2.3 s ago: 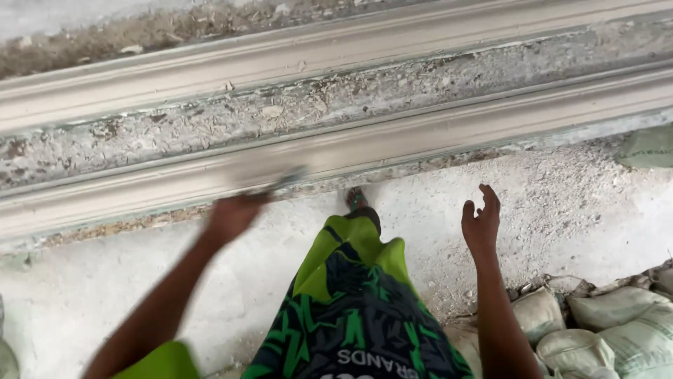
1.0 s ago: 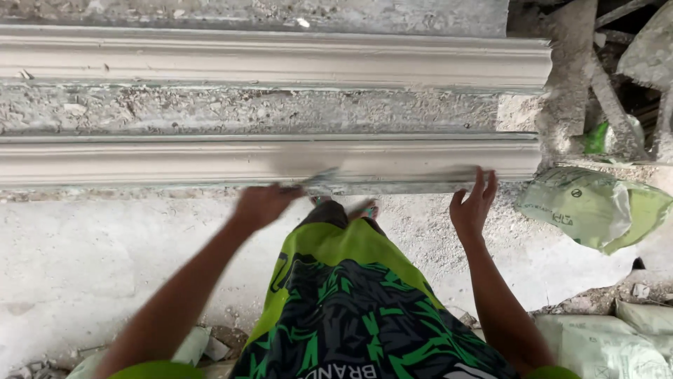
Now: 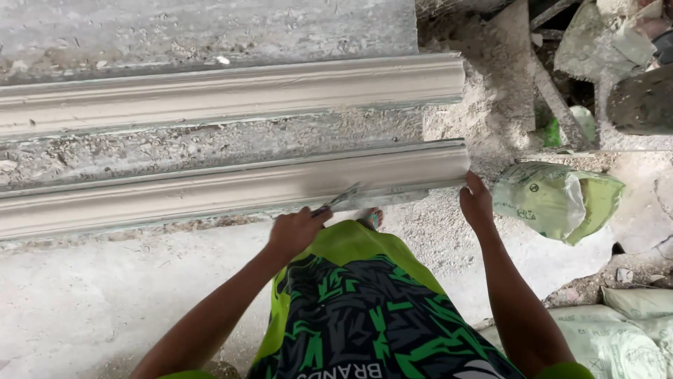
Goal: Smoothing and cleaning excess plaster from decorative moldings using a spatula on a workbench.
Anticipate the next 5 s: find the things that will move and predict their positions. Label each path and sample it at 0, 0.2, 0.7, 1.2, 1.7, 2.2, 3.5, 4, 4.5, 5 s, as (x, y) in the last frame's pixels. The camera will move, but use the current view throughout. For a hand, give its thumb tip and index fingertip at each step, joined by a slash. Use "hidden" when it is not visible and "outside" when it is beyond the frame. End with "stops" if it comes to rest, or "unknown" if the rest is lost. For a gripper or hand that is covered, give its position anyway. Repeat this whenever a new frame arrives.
metal spatula with purple handle: (331, 203) (401, 200) (429, 197) (438, 188) (371, 207) (241, 285) outside outside outside outside
left hand: (320, 223)/(332, 211) (387, 218)/(395, 209) (418, 214)/(430, 203) (433, 205)/(442, 190) (363, 237)/(373, 214) (263, 295)/(244, 291) outside outside outside outside
right hand: (464, 187)/(468, 170) (471, 189)/(469, 173) (484, 195)/(478, 173) (485, 188)/(476, 167) (487, 179)/(494, 170) (358, 172)/(358, 170) outside outside outside outside

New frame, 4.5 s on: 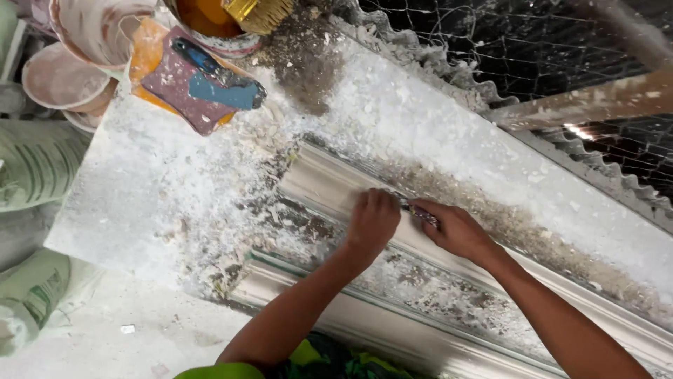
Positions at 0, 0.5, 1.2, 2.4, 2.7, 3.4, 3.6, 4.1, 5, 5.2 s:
metal spatula with purple handle: (406, 206) (390, 194) (380, 198) (366, 193) (389, 197) (569, 298) (614, 307) (644, 337) outside outside
left hand: (387, 208)/(384, 201) (362, 195)/(360, 188) (355, 197)/(353, 189) (372, 209)/(381, 185) (396, 211)/(409, 191) (569, 301)/(579, 291) (614, 313)/(625, 301) (650, 347)/(653, 324) outside outside
right hand: (418, 224)/(405, 200) (398, 211)/(385, 188) (377, 201)/(364, 179) (489, 319)/(508, 305) (503, 332)/(514, 314) (507, 367)/(525, 351) (511, 374)/(526, 356) outside outside outside

